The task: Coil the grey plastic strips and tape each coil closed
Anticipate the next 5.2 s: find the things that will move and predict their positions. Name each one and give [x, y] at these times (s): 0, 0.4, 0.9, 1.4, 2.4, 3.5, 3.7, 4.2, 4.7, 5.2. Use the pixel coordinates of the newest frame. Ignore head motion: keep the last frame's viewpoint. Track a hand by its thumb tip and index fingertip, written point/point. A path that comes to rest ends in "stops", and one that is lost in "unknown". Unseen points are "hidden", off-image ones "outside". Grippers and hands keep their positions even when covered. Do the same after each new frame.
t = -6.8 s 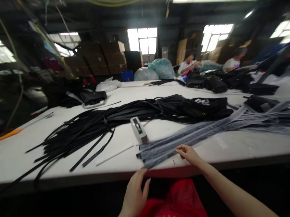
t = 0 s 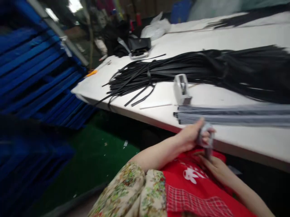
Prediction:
grey plastic-sleeved strip: [207, 136] [225, 139] [221, 149] [219, 142] [215, 160] [197, 160] [197, 158] [196, 157] [194, 157] [198, 161]
white paper band: hidden hidden hidden hidden hidden hidden hidden hidden [207, 118] [212, 163]
right hand: [201, 158]/[198, 162] [241, 154]/[225, 160] [228, 151]/[225, 145] [222, 144]/[211, 143] [216, 157]/[206, 154] [194, 136]/[192, 137] [196, 105]/[195, 108] [185, 89]/[187, 87] [221, 116]/[214, 117] [225, 173]/[215, 166]

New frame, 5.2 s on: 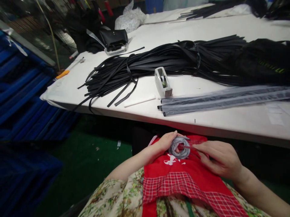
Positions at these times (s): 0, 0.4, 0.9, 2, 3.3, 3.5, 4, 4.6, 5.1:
grey plastic-sleeved strip: [180, 148] [181, 150] [185, 154] [183, 151] [178, 144] [172, 137] [163, 133] [161, 122] [162, 120]
white paper band: [189, 147] [185, 139] [187, 141] [186, 145] [181, 137] [176, 132] [164, 129] [163, 121] [163, 119]
left hand: [178, 131]/[186, 139] [181, 136]/[185, 142] [189, 145]/[190, 148] [185, 142]/[185, 145] [186, 140]/[185, 140] [179, 132]/[177, 131] [167, 129]/[163, 127] [166, 122]/[162, 120] [164, 122]/[163, 118]
right hand: [200, 153]/[191, 149] [190, 143]/[185, 141] unknown

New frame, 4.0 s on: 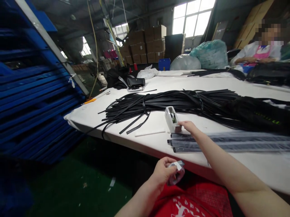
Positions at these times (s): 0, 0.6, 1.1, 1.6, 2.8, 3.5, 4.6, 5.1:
grey plastic-sleeved strip: [177, 172] [174, 157] [175, 156] [172, 156] [193, 157] hidden hidden hidden
grey plastic-sleeved strip: hidden hidden hidden hidden hidden [239, 143] [250, 159] [283, 182]
white paper band: [178, 166] [176, 157] [176, 154] [182, 159] [194, 158] hidden hidden hidden
left hand: [181, 167]/[175, 164] [179, 158]/[175, 155] [177, 158]/[175, 153] [181, 161]/[180, 156] [187, 168]/[189, 155] [181, 167]/[183, 160] unknown
right hand: [178, 121]/[178, 125] [181, 140]/[182, 144] [178, 157]/[181, 165] [179, 162]/[179, 166] [199, 157]/[195, 160] [223, 137]/[222, 139] [211, 160]/[205, 153] [233, 178]/[228, 175]

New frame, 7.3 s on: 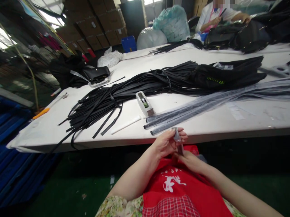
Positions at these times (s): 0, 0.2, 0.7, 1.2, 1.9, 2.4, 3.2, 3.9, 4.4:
grey plastic-sleeved strip: [178, 140] [189, 139] [189, 142] [187, 142] [194, 140] [179, 144] [179, 145] [158, 127] [180, 137]
left hand: [178, 131]/[184, 133] [187, 137]/[190, 141] [185, 130]/[190, 145] [185, 142]/[181, 156] [185, 143]/[182, 154] [173, 126]/[180, 144] [173, 128]/[178, 149] [149, 116]/[158, 122] [180, 139]/[173, 147]
right hand: [176, 152]/[173, 158] [191, 142]/[188, 153] unknown

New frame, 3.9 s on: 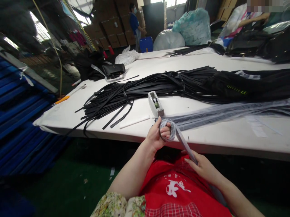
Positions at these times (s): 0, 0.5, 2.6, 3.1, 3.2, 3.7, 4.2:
grey plastic-sleeved strip: [168, 130] [190, 144] hidden hidden hidden [193, 170] [188, 173]
white paper band: hidden hidden hidden hidden hidden [235, 131] [194, 163]
left hand: [160, 117]/[170, 125] [190, 146]/[181, 152] unknown
right hand: [185, 162]/[182, 156] [196, 148]/[195, 153] [222, 129]/[219, 133] [263, 121]/[267, 121] [266, 121]/[269, 122] [241, 131]/[236, 128] [205, 168]/[198, 167]

